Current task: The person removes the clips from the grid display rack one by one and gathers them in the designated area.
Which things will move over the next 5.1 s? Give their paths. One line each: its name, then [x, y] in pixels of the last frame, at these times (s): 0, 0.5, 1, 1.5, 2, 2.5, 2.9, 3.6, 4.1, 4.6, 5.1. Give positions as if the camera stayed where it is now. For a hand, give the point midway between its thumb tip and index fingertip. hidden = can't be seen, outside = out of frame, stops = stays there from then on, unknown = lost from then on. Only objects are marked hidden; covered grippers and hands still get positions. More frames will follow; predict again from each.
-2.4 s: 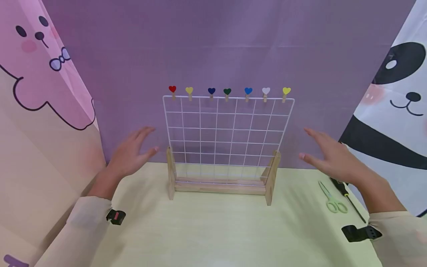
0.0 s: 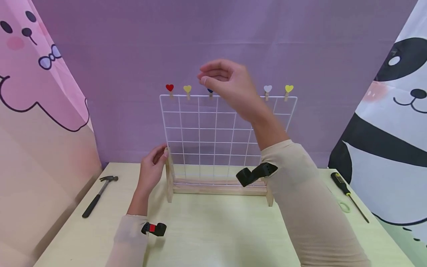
red heart clip: [170, 90] [170, 90] [170, 90] [169, 89] [170, 89] [171, 83] [179, 70] [232, 96] [254, 118] [270, 145] [281, 167]
right hand: [210, 78] [189, 74] [182, 78] [179, 87] [179, 88] [182, 81] [188, 69] [239, 94] [261, 116] [275, 144] [286, 165]

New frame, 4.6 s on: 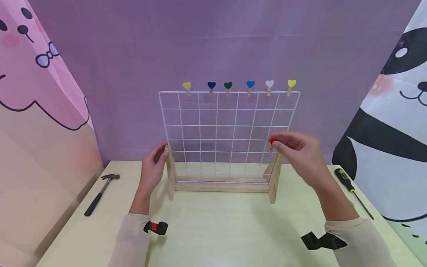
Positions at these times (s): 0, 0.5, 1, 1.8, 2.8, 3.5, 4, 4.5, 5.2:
red heart clip: [272, 142] [284, 164] [291, 179] [289, 191] [287, 197] stops
right hand: [277, 141] [288, 162] [296, 175] [293, 186] [290, 194] [289, 193] [290, 192] [298, 181] [297, 137]

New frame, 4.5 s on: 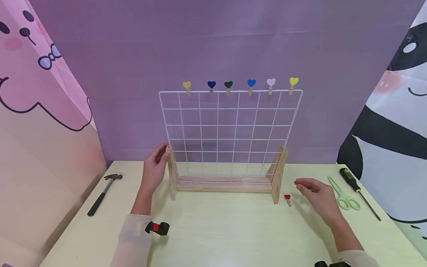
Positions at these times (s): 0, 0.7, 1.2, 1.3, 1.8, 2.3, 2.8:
right hand: [301, 181] [300, 137] [285, 116] [280, 113] [259, 98] [243, 87] [224, 75]

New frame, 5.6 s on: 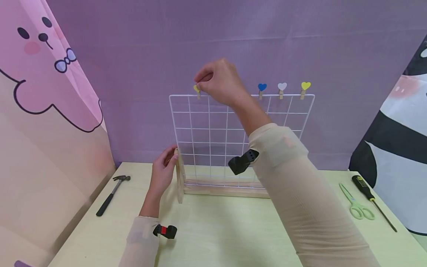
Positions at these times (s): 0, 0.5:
pale yellow heart clip: [197, 90] [199, 80]
right hand: [206, 86] [208, 76]

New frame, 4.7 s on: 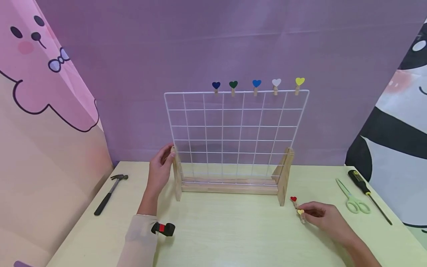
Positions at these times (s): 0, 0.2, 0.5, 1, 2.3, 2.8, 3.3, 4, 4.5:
right hand: [302, 209] [303, 209] [302, 209] [302, 209] [314, 169] [321, 131] [306, 98] [274, 76] [253, 74]

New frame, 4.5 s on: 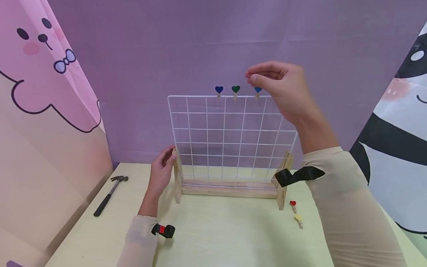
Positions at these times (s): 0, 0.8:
right hand: [255, 79] [235, 76]

